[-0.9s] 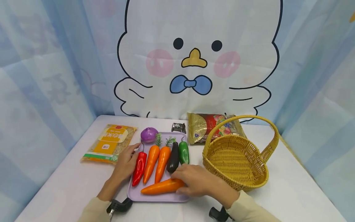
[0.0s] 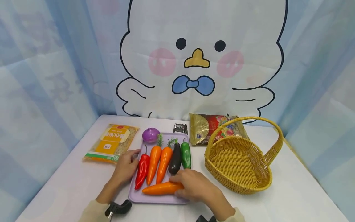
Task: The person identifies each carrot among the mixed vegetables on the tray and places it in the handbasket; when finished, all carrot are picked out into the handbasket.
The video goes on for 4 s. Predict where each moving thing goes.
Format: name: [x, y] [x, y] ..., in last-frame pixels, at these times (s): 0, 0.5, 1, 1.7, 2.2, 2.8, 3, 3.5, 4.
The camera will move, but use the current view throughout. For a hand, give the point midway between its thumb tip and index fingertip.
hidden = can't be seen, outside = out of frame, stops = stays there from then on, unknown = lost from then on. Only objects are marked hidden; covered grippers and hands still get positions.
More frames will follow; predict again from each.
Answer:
orange carrot with green top: [165, 188] [166, 188] [166, 187] [170, 179] [175, 173] [183, 167] [186, 165] [198, 158] [210, 155]
right hand: [174, 187] [179, 186] [178, 184] [182, 176] [186, 172] [193, 166] [196, 164] [208, 156] [219, 153]

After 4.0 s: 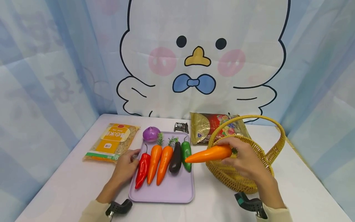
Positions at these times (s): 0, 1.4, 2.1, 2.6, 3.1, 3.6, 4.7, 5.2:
orange carrot with green top: [211, 154] [234, 153] [230, 157] stops
right hand: [220, 153] [243, 152] [240, 149] [240, 150] [239, 148] [240, 140] [220, 137] [186, 143]

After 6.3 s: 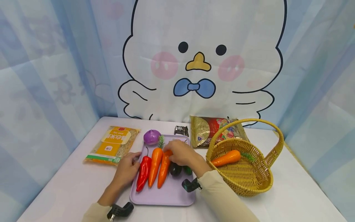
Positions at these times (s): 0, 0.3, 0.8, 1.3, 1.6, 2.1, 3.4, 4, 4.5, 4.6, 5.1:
orange carrot with green top: [164, 168] [163, 168] [163, 168] [163, 168] [164, 168] [162, 168] [159, 166] [169, 167] [191, 162] [197, 161] [216, 158]
right hand: [168, 154] [166, 156] [165, 157] [166, 158] [166, 160] [164, 162] [168, 158] [179, 162] [200, 161] [205, 160] [224, 158]

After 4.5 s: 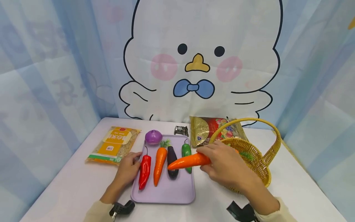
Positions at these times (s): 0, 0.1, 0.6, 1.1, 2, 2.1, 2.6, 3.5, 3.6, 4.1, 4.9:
orange carrot with green top: [190, 161] [196, 159] [215, 157] [228, 156] [230, 162] [230, 162] [231, 165] stops
right hand: [199, 159] [204, 158] [222, 157] [236, 157] [237, 163] [236, 164] [235, 162] [220, 160] [219, 160] [210, 160] [183, 161]

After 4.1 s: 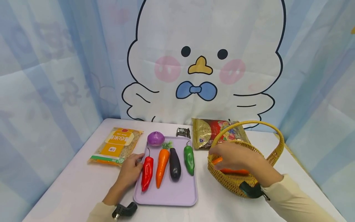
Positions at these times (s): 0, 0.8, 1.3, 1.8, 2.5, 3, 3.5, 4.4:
right hand: [212, 162] [186, 163] [173, 163] [166, 161] [160, 162] [161, 164] [162, 164] [167, 160]

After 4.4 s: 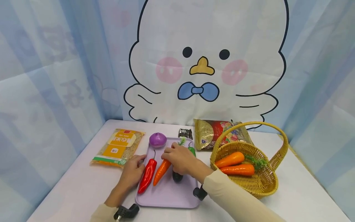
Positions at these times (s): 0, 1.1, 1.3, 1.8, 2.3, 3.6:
orange carrot with green top: [164, 168] [167, 173] [171, 172] [182, 171] [197, 167] [236, 167]
right hand: [169, 161] [175, 165] [178, 165] [189, 165] [205, 165] [246, 170]

